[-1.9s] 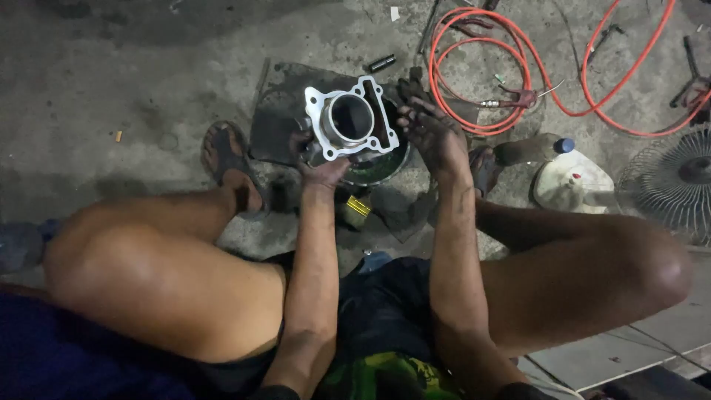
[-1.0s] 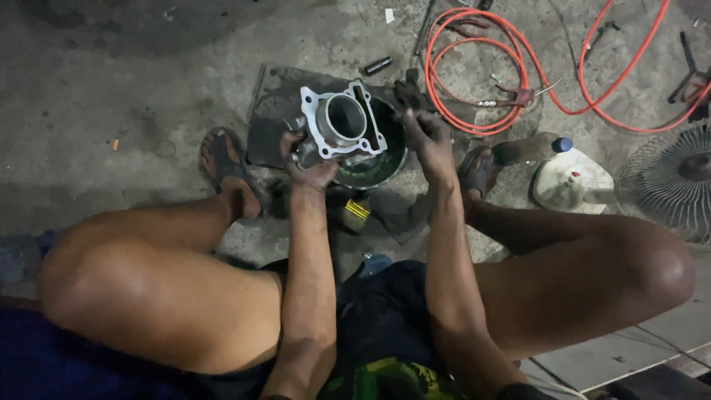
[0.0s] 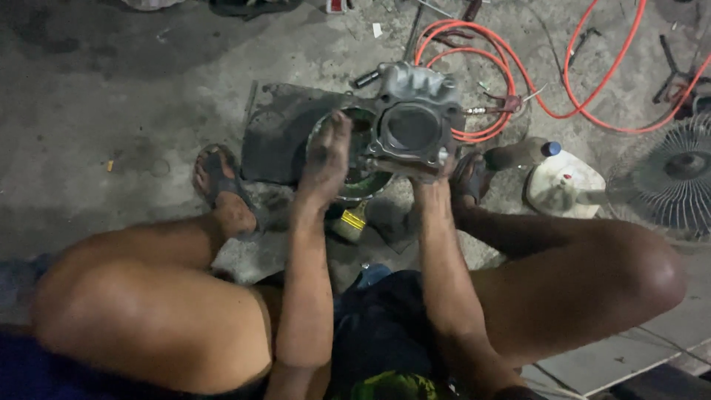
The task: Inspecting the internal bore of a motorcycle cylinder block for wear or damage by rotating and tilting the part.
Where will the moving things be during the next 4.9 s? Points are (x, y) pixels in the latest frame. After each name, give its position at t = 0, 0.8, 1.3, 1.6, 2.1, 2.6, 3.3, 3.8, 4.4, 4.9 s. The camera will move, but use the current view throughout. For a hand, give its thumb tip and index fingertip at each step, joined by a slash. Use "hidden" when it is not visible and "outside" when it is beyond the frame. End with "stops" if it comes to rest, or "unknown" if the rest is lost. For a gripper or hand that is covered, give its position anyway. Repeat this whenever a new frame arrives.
silver motorcycle cylinder block: (413, 122) (388, 117) (388, 113) (386, 134) (385, 133) (363, 132) (339, 117) (323, 123) (318, 127) (322, 132)
left hand: (347, 136)/(348, 120) (346, 116)/(351, 110) (337, 122)/(348, 102) (305, 98)/(350, 94) (319, 125)/(345, 122) (302, 143)/(334, 132) (303, 146)/(323, 121) (289, 148)/(306, 129) (281, 147)/(296, 132) (309, 145)/(301, 154)
right hand: (443, 108)/(422, 105) (449, 145)/(420, 139) (484, 151)/(445, 145) (453, 98)/(398, 96) (462, 104)/(396, 100) (387, 99)/(383, 100) (400, 111)/(399, 101) (376, 121)/(380, 104) (372, 130)/(377, 117) (368, 138)/(374, 124)

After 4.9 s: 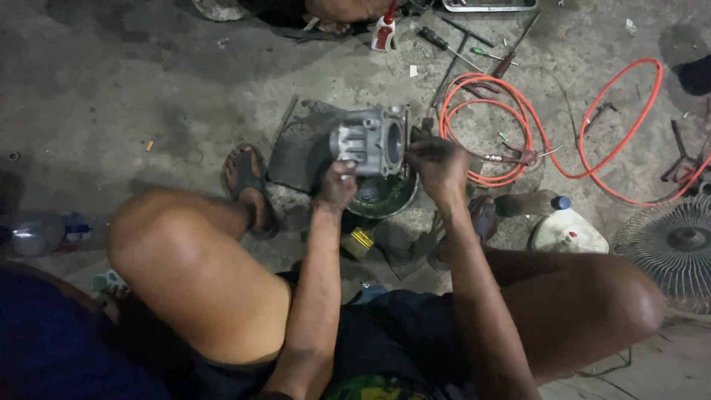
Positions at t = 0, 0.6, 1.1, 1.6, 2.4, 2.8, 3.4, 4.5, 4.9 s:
silver motorcycle cylinder block: (370, 143) (384, 150) (379, 147) (381, 149) (386, 147) (382, 146) (388, 150) stops
left hand: (356, 153)/(348, 159) (375, 167)/(376, 156) (368, 160)/(371, 154) (376, 162)/(377, 159) (370, 160)/(375, 152) (369, 158)/(371, 148) (368, 154)/(376, 148) (377, 167)/(379, 157) (374, 166)/(380, 160)
right hand: (405, 158)/(413, 148) (427, 149)/(425, 149) (423, 151)/(423, 147) (419, 160)/(421, 157) (423, 147)/(427, 144) (422, 141)/(422, 141) (431, 147)/(431, 152) (426, 151)/(427, 152) (426, 154)/(426, 160)

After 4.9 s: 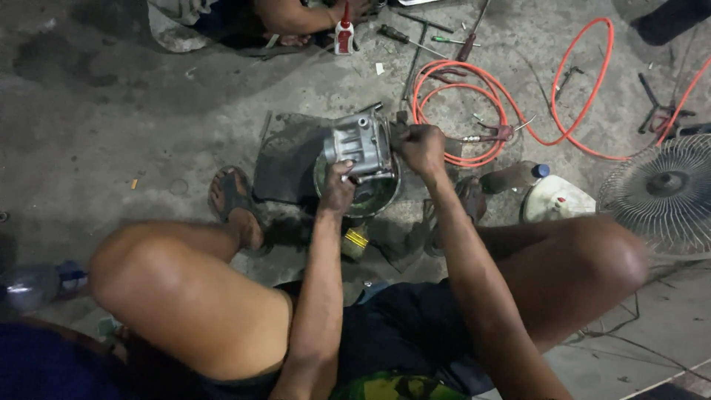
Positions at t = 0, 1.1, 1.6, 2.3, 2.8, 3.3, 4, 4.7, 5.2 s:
left hand: (349, 160)/(354, 153) (337, 155)/(351, 153) (324, 143)/(341, 148) (310, 151)/(333, 144) (354, 158)/(357, 156) (364, 163)/(359, 140) (362, 168)/(359, 143) (352, 161)/(355, 152) (346, 159)/(354, 156)
right hand: (400, 141)/(401, 147) (395, 147)/(402, 148) (411, 120)/(420, 122) (411, 118)/(415, 115) (400, 152)/(399, 144) (403, 150)/(402, 142) (404, 141)/(407, 133) (406, 140)/(407, 140) (406, 141)/(409, 142)

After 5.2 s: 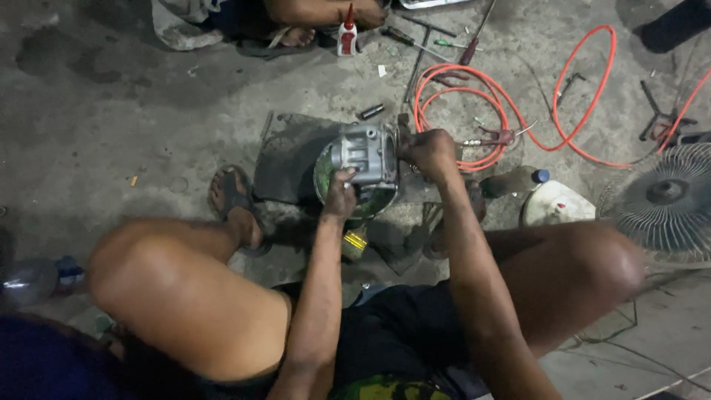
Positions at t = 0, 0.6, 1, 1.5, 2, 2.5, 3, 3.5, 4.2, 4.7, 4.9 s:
silver motorcycle cylinder block: (366, 154) (369, 153) (357, 145) (354, 145) (350, 143) (356, 148) (367, 153) (363, 151) stops
left hand: (348, 167)/(356, 164) (349, 162)/(357, 156) (319, 156)/(338, 151) (316, 159)/(335, 149) (322, 160)/(337, 150) (341, 167)/(345, 156) (359, 166)/(362, 158) (350, 163)/(357, 162) (345, 165)/(352, 159) stops
right hand: (407, 150)/(411, 151) (404, 133)/(409, 133) (429, 114)/(439, 102) (419, 122)/(422, 118) (415, 135)/(417, 126) (391, 146)/(396, 138) (397, 146)/(403, 142) (398, 142)/(402, 138) (402, 149)/(405, 150) (399, 151)/(404, 154) (401, 152)/(406, 158)

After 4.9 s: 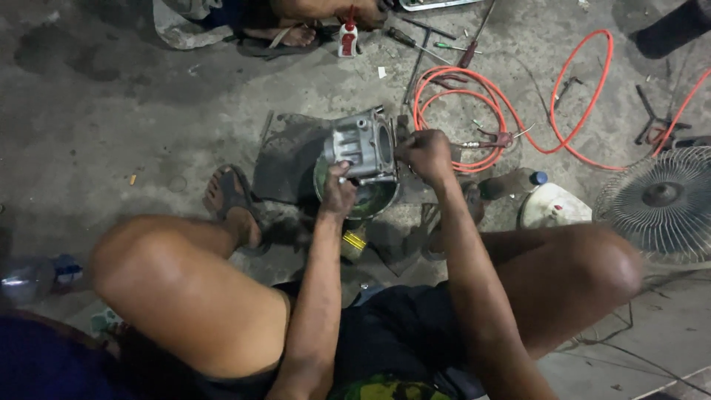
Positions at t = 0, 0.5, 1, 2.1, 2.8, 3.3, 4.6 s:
silver motorcycle cylinder block: (360, 148) (368, 154) (369, 150) (368, 150) (368, 156) (362, 153) (375, 152)
left hand: (343, 161)/(351, 156) (351, 162)/(361, 159) (350, 163)/(359, 156) (348, 162)/(359, 156) (353, 165)/(362, 159) (350, 168)/(354, 158) (356, 158)/(369, 157)
right hand: (402, 149)/(407, 155) (413, 143)/(412, 147) (408, 142)/(411, 140) (408, 147)/(407, 149) (405, 136)/(408, 137) (397, 147)/(401, 153) (405, 138)/(409, 140)

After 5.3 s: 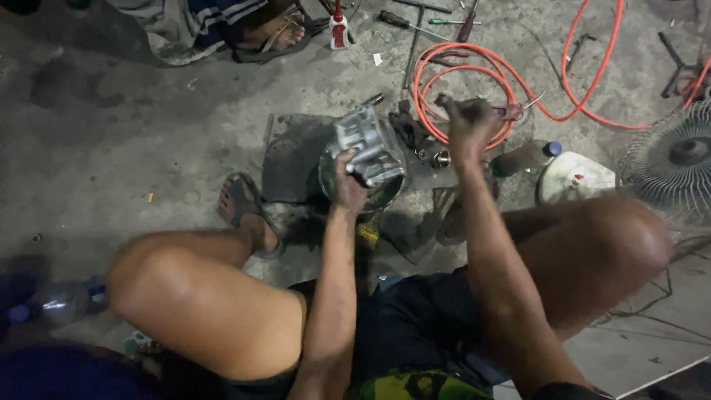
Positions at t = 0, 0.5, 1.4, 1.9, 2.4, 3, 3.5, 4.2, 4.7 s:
silver motorcycle cylinder block: (367, 146) (348, 140) (347, 135) (347, 139) (357, 144) (347, 141) (366, 148) (358, 150) (359, 150)
left hand: (349, 145)/(361, 146) (310, 154)/(327, 150) (303, 153)/(330, 147) (318, 150)/(340, 145) (335, 155)/(346, 150) (318, 152)/(334, 144) (357, 157)/(358, 152) (339, 159)/(345, 152) (342, 156)/(345, 154)
right hand: (442, 103)/(454, 111) (430, 103)/(438, 104) (413, 122)/(407, 117) (382, 148)/(387, 125) (389, 128)/(394, 118) (393, 126)/(395, 116) (396, 131)/(399, 124) (396, 144)/(397, 146) (392, 141)/(397, 135)

